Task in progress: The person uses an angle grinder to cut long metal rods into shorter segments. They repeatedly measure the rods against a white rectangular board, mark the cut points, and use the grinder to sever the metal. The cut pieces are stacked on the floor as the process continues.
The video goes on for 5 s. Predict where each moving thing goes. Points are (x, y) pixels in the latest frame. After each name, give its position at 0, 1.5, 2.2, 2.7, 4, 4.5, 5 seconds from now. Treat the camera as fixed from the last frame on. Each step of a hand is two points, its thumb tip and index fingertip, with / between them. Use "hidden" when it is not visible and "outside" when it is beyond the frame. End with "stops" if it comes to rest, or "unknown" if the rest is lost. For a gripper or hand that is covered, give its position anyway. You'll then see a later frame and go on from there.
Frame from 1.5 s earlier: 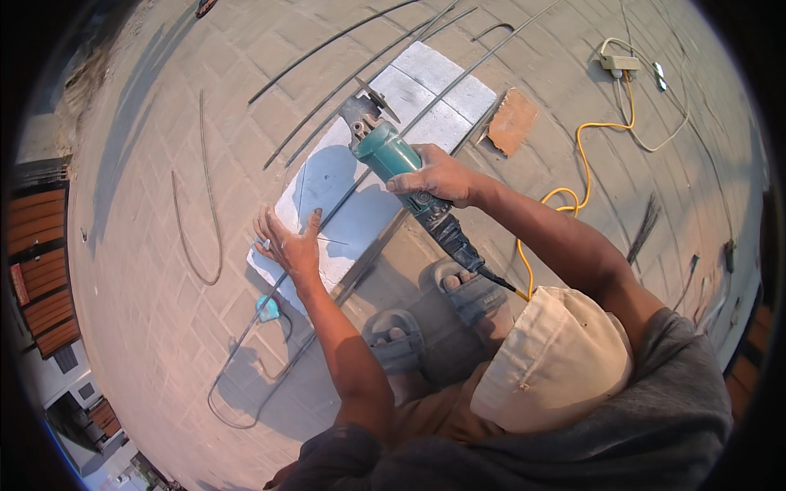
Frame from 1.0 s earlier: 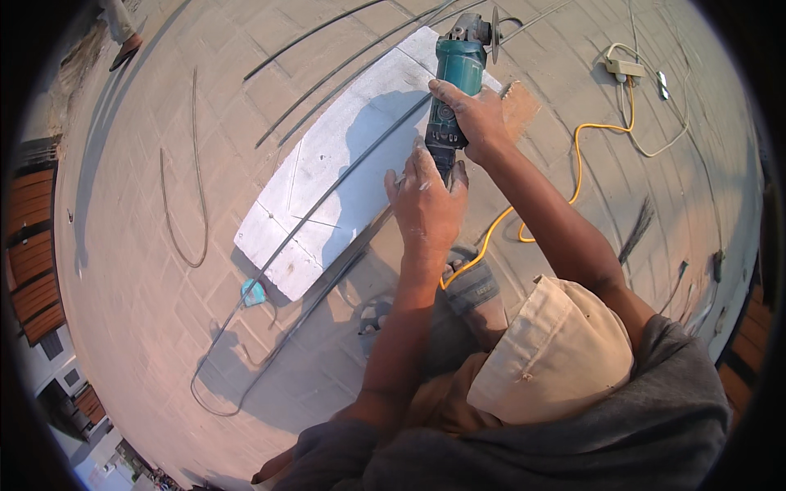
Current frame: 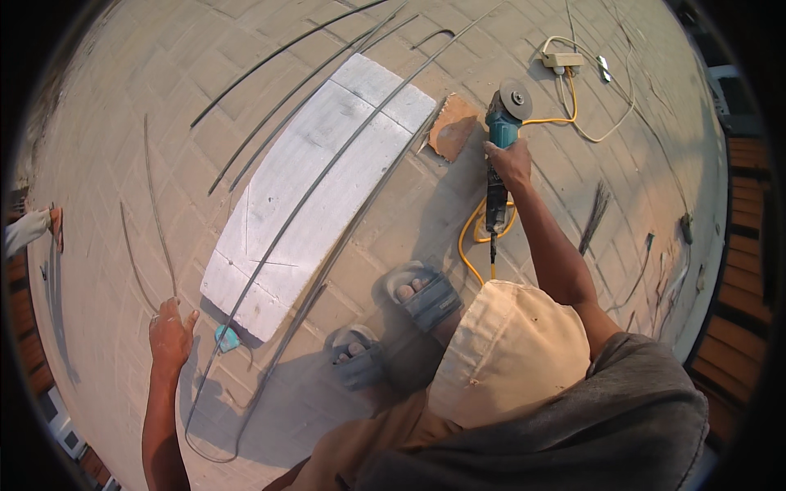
long U-bent metal rod: (285, 227) (258, 272) (201, 274) (177, 269) (200, 298) (202, 287) (204, 294)
left hand: (191, 315)/(174, 302) (210, 365)/(208, 369) (185, 343)/(176, 345) (167, 329)/(164, 338) (188, 342)/(184, 342) (189, 332)/(187, 334) (193, 331)/(190, 334)
right hand: (488, 144)/(502, 153) (452, 40)/(460, 30) outside outside (420, 20)/outside (428, 33)/(455, 17) (436, 81)/(462, 69)

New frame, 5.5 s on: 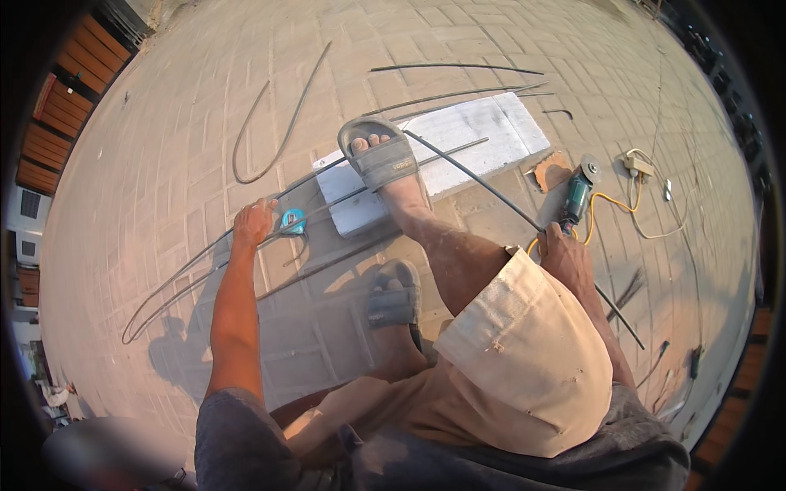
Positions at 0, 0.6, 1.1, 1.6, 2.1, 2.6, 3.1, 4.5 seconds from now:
long U-bent metal rod: (307, 178) (290, 159) (224, 97) (202, 65) (313, 163) (321, 152) (312, 205) (340, 202)
short straight metal rod: hidden hidden hidden (367, 40) (541, 38) (439, 124) (399, 134) (472, 140)
left hand: (272, 202)/(261, 208) (274, 174)/(265, 182) (209, 117)/(199, 129) (189, 109)/(181, 126) (304, 167)/(288, 180) (316, 157)/(304, 169) (301, 171)/(296, 173) (291, 221)/(288, 219)
right hand: (536, 238)/(547, 240) (585, 129)/(582, 122) (480, 6)/(486, 13) (384, 64)/(381, 67) (558, 38)/(549, 30) (466, 109)/(457, 107) (437, 113)/(426, 113) (503, 131)/(495, 127)

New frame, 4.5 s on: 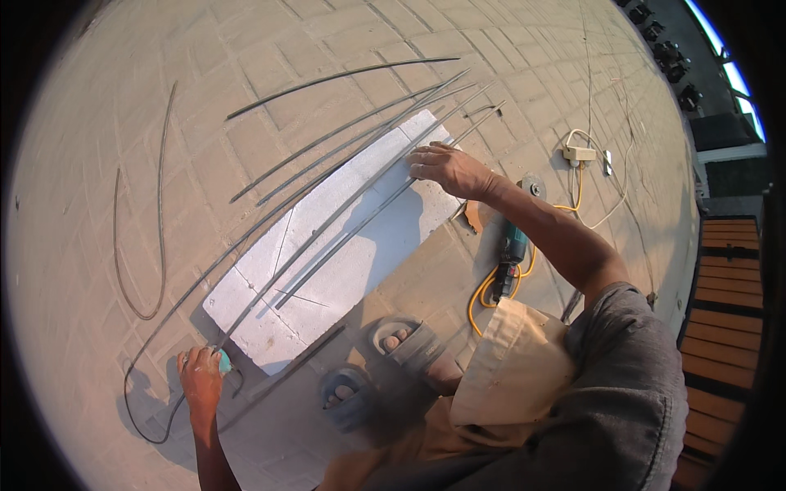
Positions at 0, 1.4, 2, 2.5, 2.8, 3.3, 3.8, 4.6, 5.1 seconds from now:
long U-bent metal rod: (252, 307) (247, 306) (239, 315) (227, 334) (228, 331) (231, 328) (235, 326) (235, 321) (226, 335)
short straight metal rod: (387, 205) (374, 176) (369, 180) (366, 181) (367, 182) (356, 124) (335, 130) stops
left hand: (216, 356)/(211, 352) (221, 347)/(213, 342) (228, 347)/(215, 333) (280, 279)/(271, 276) (285, 271)/(277, 273) (285, 271)/(276, 274) (292, 284)/(290, 281) (287, 301)/(282, 285) (270, 297)/(269, 292)
right hand: (426, 174)/(415, 170) (419, 147)/(418, 145) (422, 144)/(415, 141) (427, 139)/(417, 136) (426, 139)/(417, 136) (412, 92)/(402, 89) (257, 225)/(254, 222) (260, 257)/(263, 251) (292, 264)/(285, 262)

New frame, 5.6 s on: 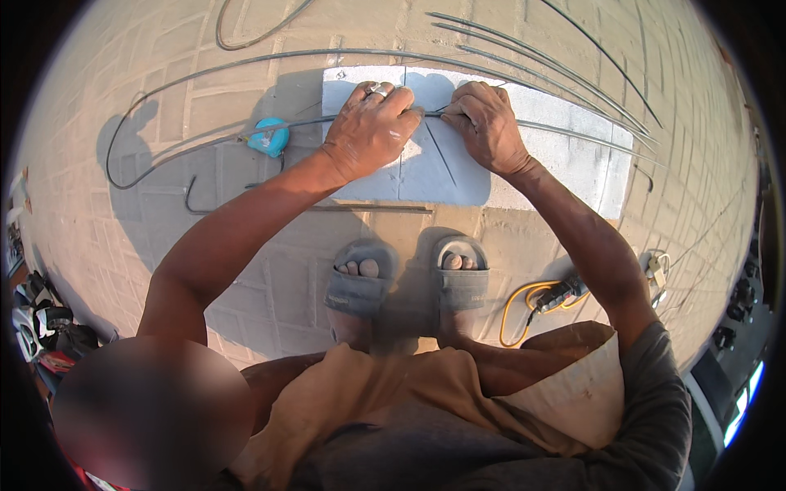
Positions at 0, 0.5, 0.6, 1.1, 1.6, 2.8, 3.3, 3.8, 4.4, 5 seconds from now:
teal angle grinder: (567, 291) (567, 291) (567, 291) (567, 291) (567, 291) (567, 291) (598, 278) (592, 274) (589, 273) (640, 268)
long U-bent metal rod: (317, 120) (323, 120) (319, 120) (319, 121) (325, 118) (446, 120) (346, 112) (340, 113) (353, 106) (372, 99)
left hand: (409, 122)/(404, 124) (409, 121)/(405, 121) (412, 119)/(406, 120) (411, 120)/(402, 122) (413, 118)/(406, 120) (394, 126)/(397, 114) (284, 123)/(272, 103) (294, 127)/(282, 120) (276, 118)/(275, 110) (300, 113)/(293, 100)
right hand: (454, 119)/(456, 113) (453, 123)/(453, 120) (457, 125)/(455, 121) (466, 120)/(460, 113) (458, 113)/(456, 105) (541, 105)/(530, 91) (596, 254)/(604, 265) (574, 265)/(574, 269) (572, 264)/(576, 266) (625, 262)/(623, 248)

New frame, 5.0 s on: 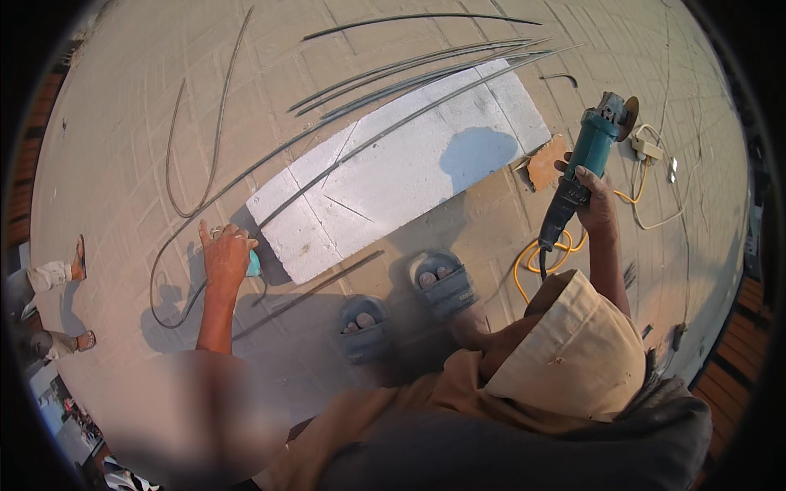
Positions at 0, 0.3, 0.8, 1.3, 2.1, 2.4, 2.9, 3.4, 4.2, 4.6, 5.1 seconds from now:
teal angle grinder: (588, 160) (492, 124) (333, 195) (328, 201) (344, 185) (384, 177) stops
long U-bent metal rod: (289, 201) (258, 232) (258, 232) (258, 232) (258, 232) (258, 232) (289, 202) stops
left hand: (254, 239)/(246, 233) (346, 185)/(327, 157) (320, 149)/(336, 151) (317, 164)/(334, 167) (360, 159)/(347, 167) (332, 181)/(318, 174) (265, 217)/(256, 238) stops
right hand: (577, 166)/(573, 155) (474, 158)/(489, 124) (394, 217)/(363, 198) (384, 239)/(359, 228) (355, 229)/(366, 183) (384, 217)/(388, 184) (391, 216)/(394, 187) stops

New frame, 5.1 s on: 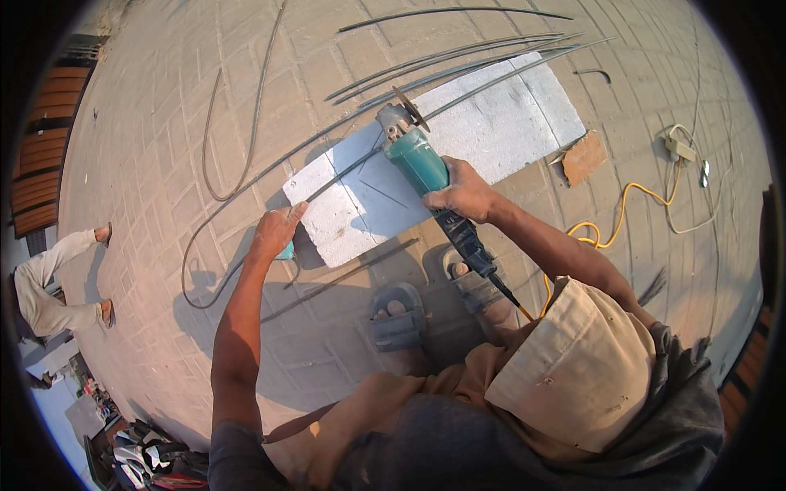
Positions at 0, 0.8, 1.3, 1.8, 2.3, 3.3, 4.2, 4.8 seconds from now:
teal angle grinder: (422, 167) (422, 164) (423, 163) (424, 165) (425, 168) (349, 166) (364, 154) (603, 170)
long U-bent metal rod: (322, 190) (322, 189) (323, 189) (322, 190) (320, 191) (270, 236) stops
left hand: (303, 204)/(289, 221) (306, 204)/(289, 220) (304, 204)/(289, 220) (304, 204)/(289, 219) (305, 204)/(290, 220) (331, 132)/(352, 140) (374, 139)/(377, 139) (284, 200)/(267, 193)
right hand: (427, 200)/(429, 177) (428, 196)/(430, 176) (429, 197)/(428, 176) (429, 200)/(430, 177) (430, 201)/(431, 180) (397, 186)/(371, 158) (369, 215)/(379, 171) (583, 183)/(592, 185)

